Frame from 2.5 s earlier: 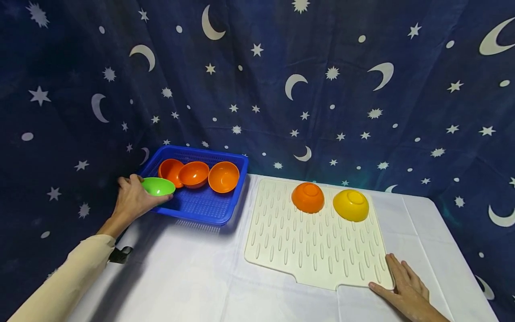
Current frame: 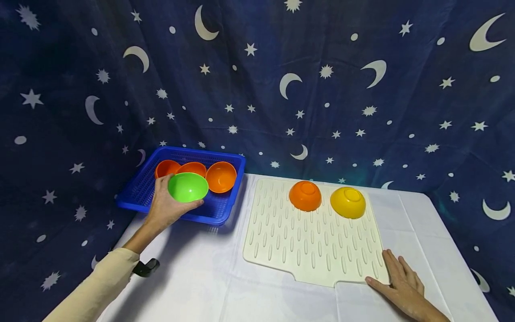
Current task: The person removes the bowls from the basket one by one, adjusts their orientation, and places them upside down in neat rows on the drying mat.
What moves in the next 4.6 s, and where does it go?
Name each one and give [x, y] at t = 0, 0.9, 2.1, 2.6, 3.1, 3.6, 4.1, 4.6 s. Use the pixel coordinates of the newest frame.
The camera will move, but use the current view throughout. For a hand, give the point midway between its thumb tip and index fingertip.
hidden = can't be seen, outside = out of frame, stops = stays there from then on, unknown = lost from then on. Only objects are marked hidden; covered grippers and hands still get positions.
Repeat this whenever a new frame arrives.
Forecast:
green plastic bowl: [188, 188] [220, 201] [268, 226] [275, 232] [275, 229] [272, 211] [273, 197] [271, 193]
left hand: [188, 188] [220, 200] [267, 227] [273, 233] [274, 232] [266, 215] [267, 208] [265, 205]
right hand: [380, 264] [381, 264] [350, 262] [296, 234] [289, 229] [289, 213] [286, 208] [281, 208]

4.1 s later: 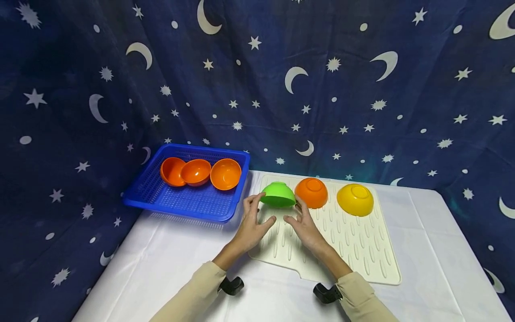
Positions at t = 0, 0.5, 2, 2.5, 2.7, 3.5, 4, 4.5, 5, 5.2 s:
left hand: [272, 206] [270, 203] [272, 201] [272, 206] [273, 208] [257, 225] [232, 209] [217, 177] [217, 165] [218, 166]
right hand: [291, 205] [287, 206] [282, 205] [280, 215] [283, 220] [339, 249] [381, 261] [397, 272] stops

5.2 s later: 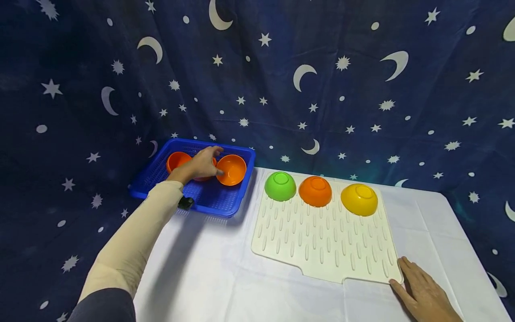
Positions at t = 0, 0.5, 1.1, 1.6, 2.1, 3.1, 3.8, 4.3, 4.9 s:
light orange plastic bowl: [231, 170] [232, 170] [233, 171] [233, 167] [231, 171] [232, 180] [241, 189] [256, 204] [276, 227]
left hand: [224, 162] [228, 165] [231, 172] [230, 169] [227, 173] [230, 179] [239, 190] [256, 205] [275, 229]
right hand: [398, 272] [398, 272] [399, 271] [398, 269] [398, 269] [399, 268] [399, 268] [376, 257] [316, 251]

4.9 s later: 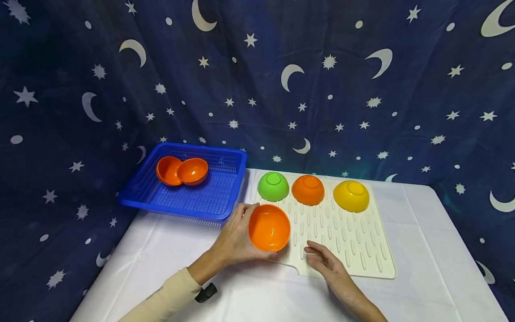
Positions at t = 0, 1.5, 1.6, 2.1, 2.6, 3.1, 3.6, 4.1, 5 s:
light orange plastic bowl: [269, 228] [280, 211] [279, 209] [277, 216] [275, 223] stops
left hand: [268, 231] [267, 224] [266, 224] [266, 235] [268, 242] [267, 243] unknown
right hand: [310, 250] [298, 225] [296, 225] [292, 235] [287, 249] [286, 245] [286, 246] [287, 260] [349, 255]

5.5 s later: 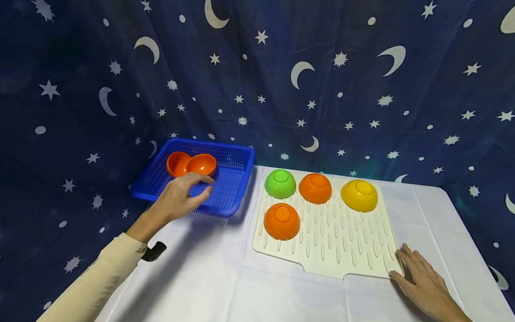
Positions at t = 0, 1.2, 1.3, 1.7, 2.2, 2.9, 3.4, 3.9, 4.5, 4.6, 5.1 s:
dark orange plastic bowl: [201, 166] [203, 167] [204, 166] [204, 166] [204, 166] [211, 169] [219, 172] [242, 201] [275, 232] [281, 237] [294, 244]
left hand: [213, 187] [203, 166] [203, 166] [200, 167] [202, 163] [210, 170] [218, 174] [242, 201] [277, 231] [282, 237] [295, 248]
right hand: [397, 261] [397, 261] [398, 262] [397, 262] [396, 262] [396, 263] [399, 261] [366, 250] [307, 255] [304, 253] [312, 248]

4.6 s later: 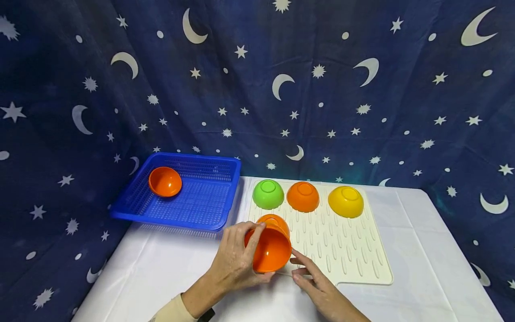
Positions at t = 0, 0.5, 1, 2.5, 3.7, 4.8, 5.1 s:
dark orange plastic bowl: [269, 250] [282, 255] [297, 248] [311, 239] stops
left hand: [270, 249] [283, 259] [294, 267] [313, 273] [308, 266] [241, 236] [223, 217]
right hand: [293, 263] [301, 258] [314, 258] [323, 256] [326, 263] [371, 270] [380, 266]

